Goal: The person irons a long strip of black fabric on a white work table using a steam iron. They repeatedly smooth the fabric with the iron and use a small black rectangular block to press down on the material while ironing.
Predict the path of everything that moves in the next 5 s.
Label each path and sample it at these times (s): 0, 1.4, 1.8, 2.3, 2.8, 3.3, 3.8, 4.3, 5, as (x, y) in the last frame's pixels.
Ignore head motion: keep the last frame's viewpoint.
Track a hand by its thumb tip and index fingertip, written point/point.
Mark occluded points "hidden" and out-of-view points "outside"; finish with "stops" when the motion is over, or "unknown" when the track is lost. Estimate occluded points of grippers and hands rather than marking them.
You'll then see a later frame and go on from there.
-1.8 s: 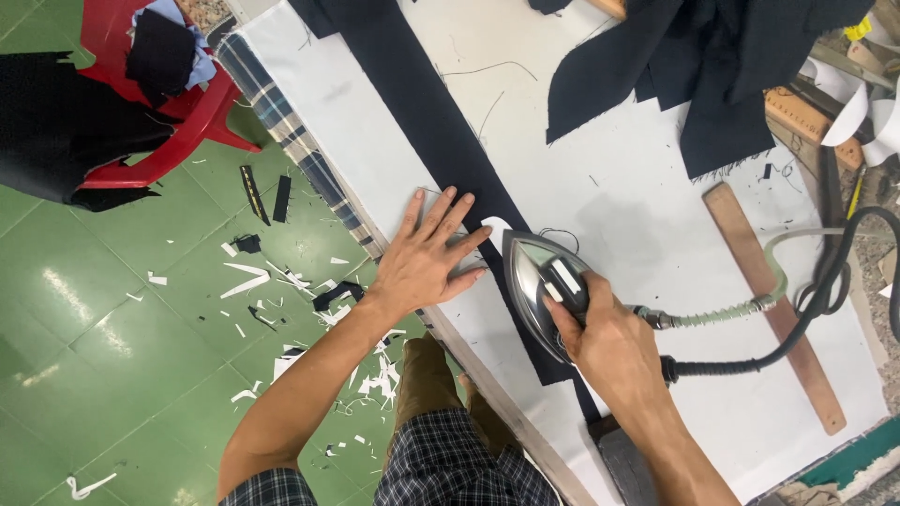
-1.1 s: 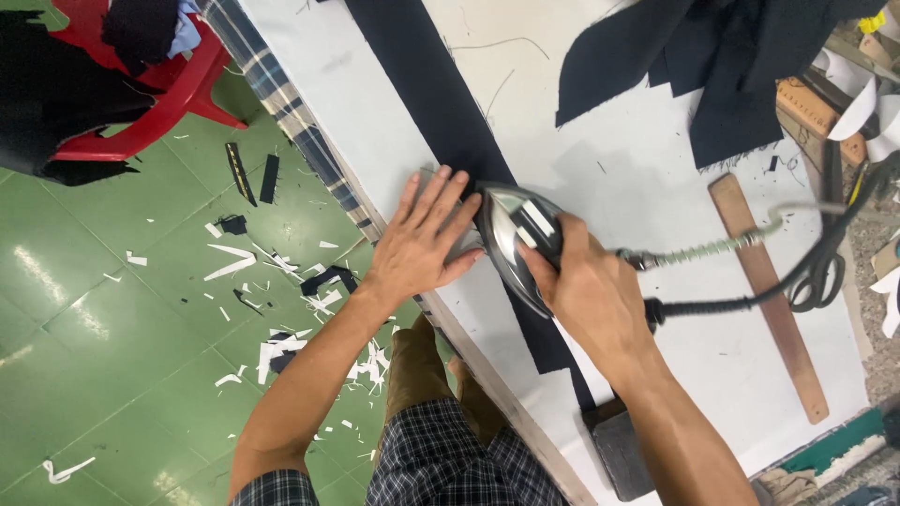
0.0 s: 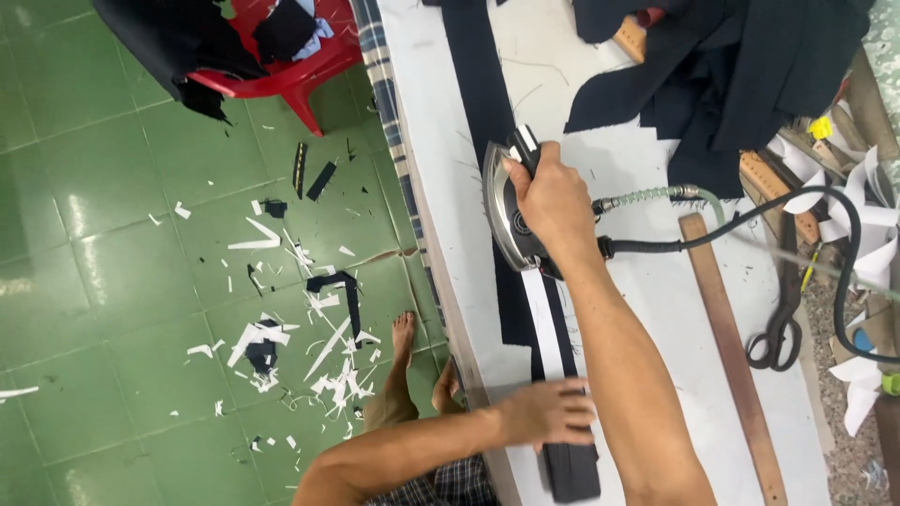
steam iron: (527, 211) (549, 187) (541, 220) (545, 237) (579, 395) (578, 396) (585, 395) (544, 286) (531, 142)
black rectangular block: (570, 450) (466, 70) (501, 60) (507, 60) (511, 63) (511, 64) (513, 65) (500, 55) (497, 39)
left hand: (538, 447)/(590, 434) (455, 112)/(473, 56) (500, 97)/(517, 51) (502, 98)/(524, 48) (507, 99)/(528, 49) (502, 98)/(530, 49) (503, 96)/(527, 47) (497, 94)/(518, 46) (491, 82)/(513, 37)
right hand: (510, 158)/(539, 170) (522, 160)/(548, 163) (524, 186)/(546, 198) (527, 199)/(551, 213) (559, 372)/(582, 370) (566, 450)/(597, 430) (554, 401)/(594, 380) (527, 271)/(554, 270) (556, 115)/(595, 125)

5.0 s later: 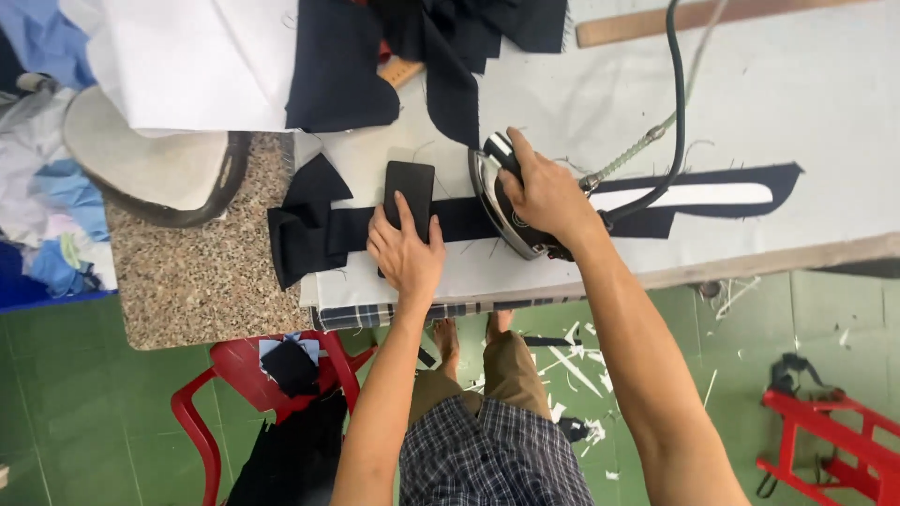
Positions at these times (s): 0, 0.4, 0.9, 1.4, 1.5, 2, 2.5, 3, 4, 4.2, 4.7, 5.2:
black rectangular block: (406, 214) (406, 214) (408, 213) (402, 221) (403, 223) (396, 230) (391, 233) (396, 243) (420, 272) stops
black fabric scrap with curved tip: (450, 93) (450, 93) (413, 44) (416, 67) stops
left hand: (433, 219)/(399, 195) (440, 219)/(400, 192) (432, 116)/(415, 85) (430, 246)/(415, 196) (426, 247)/(402, 199) (417, 249)/(397, 209) (414, 248)/(391, 214) (418, 261)/(405, 224) (446, 294)/(444, 257) stops
right hand: (503, 176)/(512, 137) (508, 173)/(532, 158) (502, 176)/(531, 175) stops

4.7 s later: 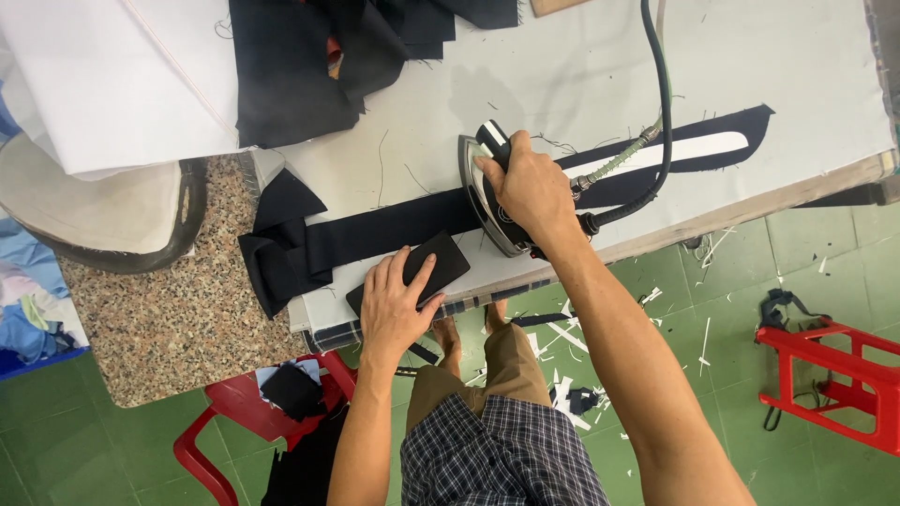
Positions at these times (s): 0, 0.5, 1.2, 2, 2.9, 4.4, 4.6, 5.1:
steam iron: (505, 194) (505, 193) (505, 193) (506, 194) (506, 194) (690, 138) (751, 124) (762, 123)
black rectangular block: (411, 275) (410, 276) (409, 277) (410, 276) (394, 215) (470, 203) (547, 179) (545, 180)
left hand: (442, 293)/(433, 256) (441, 292)/(433, 257) (441, 293)/(433, 258) (442, 292)/(434, 257) (427, 213)/(391, 188) (490, 221)/(485, 173) (547, 215)/(556, 156) (550, 217)/(551, 154)
right hand: (479, 166)/(514, 161) (476, 170)/(514, 161) (476, 169)/(515, 160) (477, 169)/(516, 163) (477, 168)/(516, 161) (664, 178)/(658, 144) (722, 155)/(716, 123) (731, 151)/(727, 123)

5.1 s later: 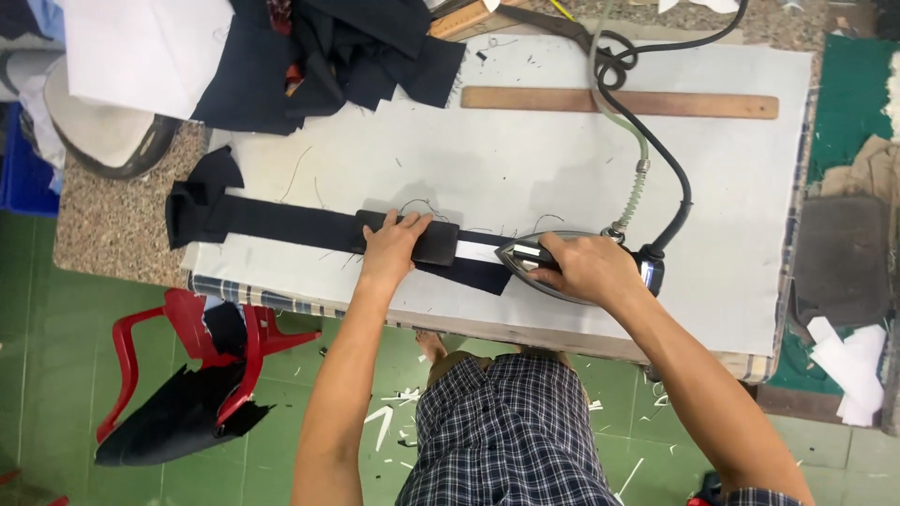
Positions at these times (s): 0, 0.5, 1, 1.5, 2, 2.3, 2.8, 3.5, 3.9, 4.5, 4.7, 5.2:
steam iron: (574, 267) (575, 268) (574, 268) (575, 269) (569, 268) (525, 262) (450, 250) (449, 255) (453, 255) (452, 254) (450, 251) (455, 243)
black rectangular block: (406, 238) (406, 237) (406, 237) (405, 238) (405, 237) (350, 239) (349, 237) (353, 238) (349, 235) (348, 236) (340, 233) (306, 219)
left hand: (406, 270)/(430, 219) (405, 268)/(430, 218) (405, 269)/(430, 218) (406, 270)/(429, 218) (402, 267)/(424, 216) (355, 267)/(368, 215) (353, 266)/(365, 214) (355, 264)/(367, 215) (354, 264)/(366, 215) (355, 264)/(363, 214) (352, 254)/(352, 210) (339, 222)/(301, 194)
right hand: (536, 278)/(551, 254) (537, 275)/(554, 258) (536, 274)/(553, 258) (537, 275)/(553, 258) (537, 279)/(551, 256) (491, 274)/(505, 250) (414, 265)/(430, 233) (410, 266)/(428, 233) (415, 265)/(432, 233) (417, 262)/(424, 230) (417, 259)/(418, 227) (435, 259)/(450, 233)

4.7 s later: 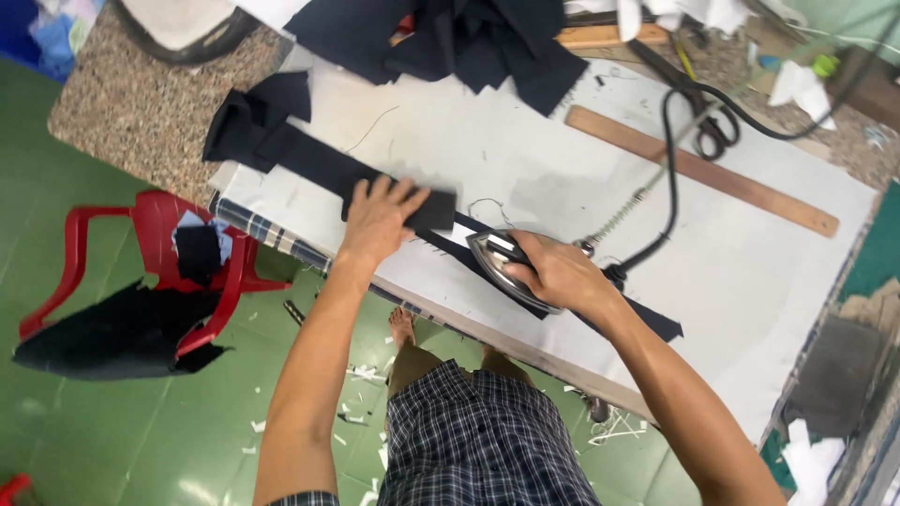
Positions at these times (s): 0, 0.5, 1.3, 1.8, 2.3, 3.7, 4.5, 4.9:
steam iron: (539, 270) (532, 260) (600, 302) (649, 317) (641, 313) (423, 212) stops
black rectangular block: (401, 205) (372, 179) (368, 185) (368, 185) (368, 185) (306, 155) (305, 153) (342, 172)
left hand: (409, 232)/(426, 188) (408, 195)/(380, 153) (512, 289)/(502, 258) (526, 293)/(515, 261) (478, 265)/(469, 229) (328, 168)/(312, 129) (327, 171)/(312, 129) (357, 189)/(355, 150)
right hand: (505, 268)/(508, 234) (505, 269)/(527, 247) (561, 292)/(581, 276) (615, 320)/(631, 304) (605, 319)/(621, 301) (411, 186)/(443, 178) (407, 184)/(440, 178) (411, 186)/(445, 188)

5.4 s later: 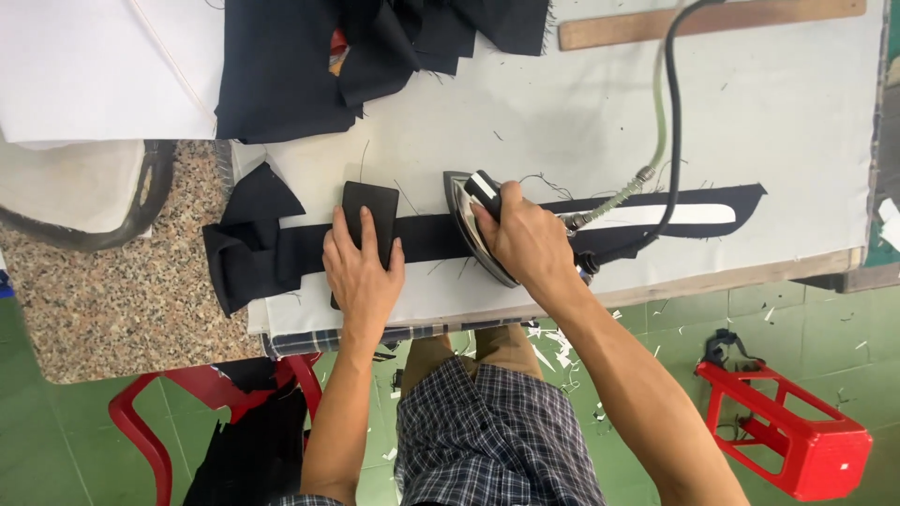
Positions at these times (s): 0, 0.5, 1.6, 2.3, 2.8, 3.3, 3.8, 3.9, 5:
steam iron: (498, 228) (500, 235) (499, 235) (503, 237) (506, 236) (601, 245) (786, 206) (790, 207) (779, 219)
black rectangular block: (366, 239) (380, 303) (413, 323) (415, 324) (418, 322) (440, 293) (583, 230) (584, 229) (489, 237)
left hand: (395, 241)/(368, 210) (404, 308)/(397, 276) (439, 334)/(444, 299) (439, 336)/(444, 299) (443, 333)/(445, 293) (457, 294)/(440, 254) (569, 258)/(576, 196) (574, 257)/(580, 197) (488, 261)/(480, 201)
right hand: (476, 212)/(506, 207) (476, 214)/(508, 206) (476, 209)/(508, 201) (476, 211)/(507, 204) (477, 214)/(506, 207) (568, 264)/(574, 239) (752, 233)/(750, 208) (756, 232)/(753, 210) (754, 241)/(758, 213)

